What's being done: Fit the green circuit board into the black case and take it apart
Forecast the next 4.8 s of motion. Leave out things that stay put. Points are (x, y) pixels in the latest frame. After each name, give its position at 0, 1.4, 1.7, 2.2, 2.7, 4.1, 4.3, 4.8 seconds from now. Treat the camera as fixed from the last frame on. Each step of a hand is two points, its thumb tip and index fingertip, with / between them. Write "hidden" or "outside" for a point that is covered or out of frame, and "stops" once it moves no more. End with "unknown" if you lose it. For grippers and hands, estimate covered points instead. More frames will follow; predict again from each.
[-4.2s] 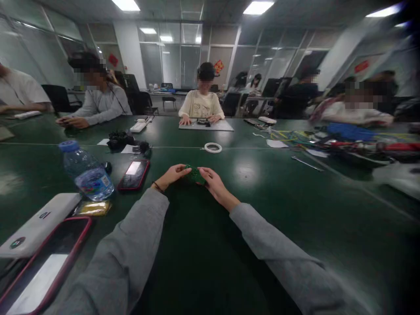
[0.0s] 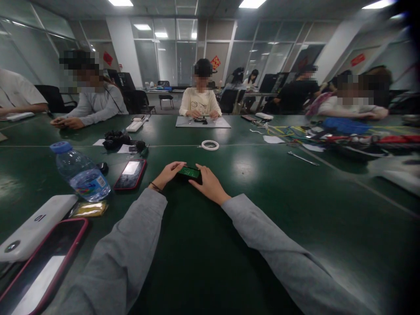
left hand: (185, 164)/(187, 163) (184, 165)/(186, 164) (184, 165)/(186, 164) (186, 166)/(186, 163) (186, 168)/(187, 164) (186, 176)/(186, 161) (185, 173)/(185, 161) (185, 178)/(185, 165)
right hand: (191, 182)/(195, 165) (196, 178)/(198, 165) (195, 178)/(199, 161) (197, 178)/(201, 167) (198, 175)/(202, 164) (199, 175)/(201, 164) (200, 177)/(197, 164) (193, 182)/(196, 165)

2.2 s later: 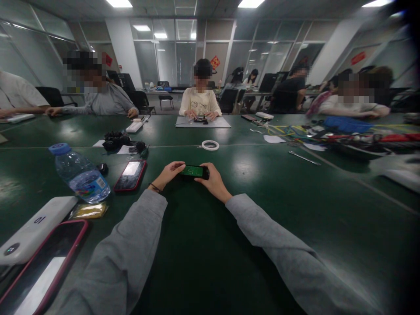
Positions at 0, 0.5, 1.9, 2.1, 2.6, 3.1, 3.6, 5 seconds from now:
black case: (196, 173) (196, 170) (193, 169) (193, 171) (191, 173) (194, 174) (212, 159) (203, 165)
left hand: (186, 166)/(185, 163) (186, 168)/(187, 164) (186, 177)/(185, 162) (185, 174)/(185, 162) (185, 179)/(185, 165) (184, 182)/(185, 159) (184, 180)/(188, 162) (184, 174)/(186, 164)
right hand: (197, 179)/(201, 167) (198, 176)/(202, 165) (199, 175)/(201, 164) (200, 177)/(197, 165) (193, 182)/(196, 166) (195, 181)/(197, 168) (212, 163)/(220, 157) (207, 165)/(208, 163)

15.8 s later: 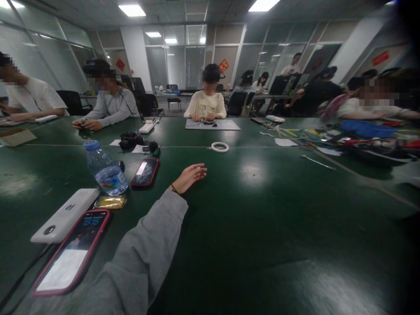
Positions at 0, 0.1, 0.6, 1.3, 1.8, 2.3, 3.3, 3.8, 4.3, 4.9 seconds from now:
green circuit board: hidden hidden (254, 166) (205, 168) stops
black case: hidden hidden (252, 167) (205, 170) stops
left hand: (201, 169)/(204, 165) (201, 169)/(204, 165) (193, 163)/(195, 160) (194, 163)/(197, 161) (201, 166)/(204, 169) (192, 162)/(194, 159) (197, 166)/(197, 166) (201, 170)/(199, 166) stops

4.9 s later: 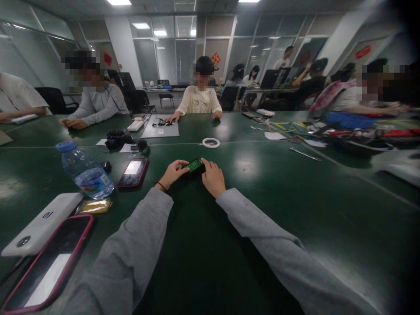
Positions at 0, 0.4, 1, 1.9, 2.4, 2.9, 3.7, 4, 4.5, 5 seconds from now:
green circuit board: (194, 164) (196, 164) (196, 164) (191, 168) hidden hidden (187, 166) (188, 169) (185, 169) (184, 170)
black case: (196, 166) (198, 166) (198, 165) (194, 170) (189, 172) (194, 163) (204, 160) (204, 163) (196, 167) (195, 167)
left hand: (190, 168)/(188, 164) (190, 168)/(189, 163) (191, 170)/(191, 166) (190, 164)/(194, 169) (189, 167)/(190, 167) (190, 166)/(191, 161) (180, 156)/(188, 159) (182, 156)/(189, 159) (184, 159)/(189, 159) (182, 160)/(187, 159)
right hand: (206, 173)/(202, 159) (205, 172)/(207, 159) (204, 170)/(205, 157) (200, 173)/(198, 159) (195, 172)/(196, 161) (194, 172)/(202, 155) (204, 164)/(210, 152) (205, 164)/(209, 158) (197, 173)/(198, 157) (195, 179)/(195, 159)

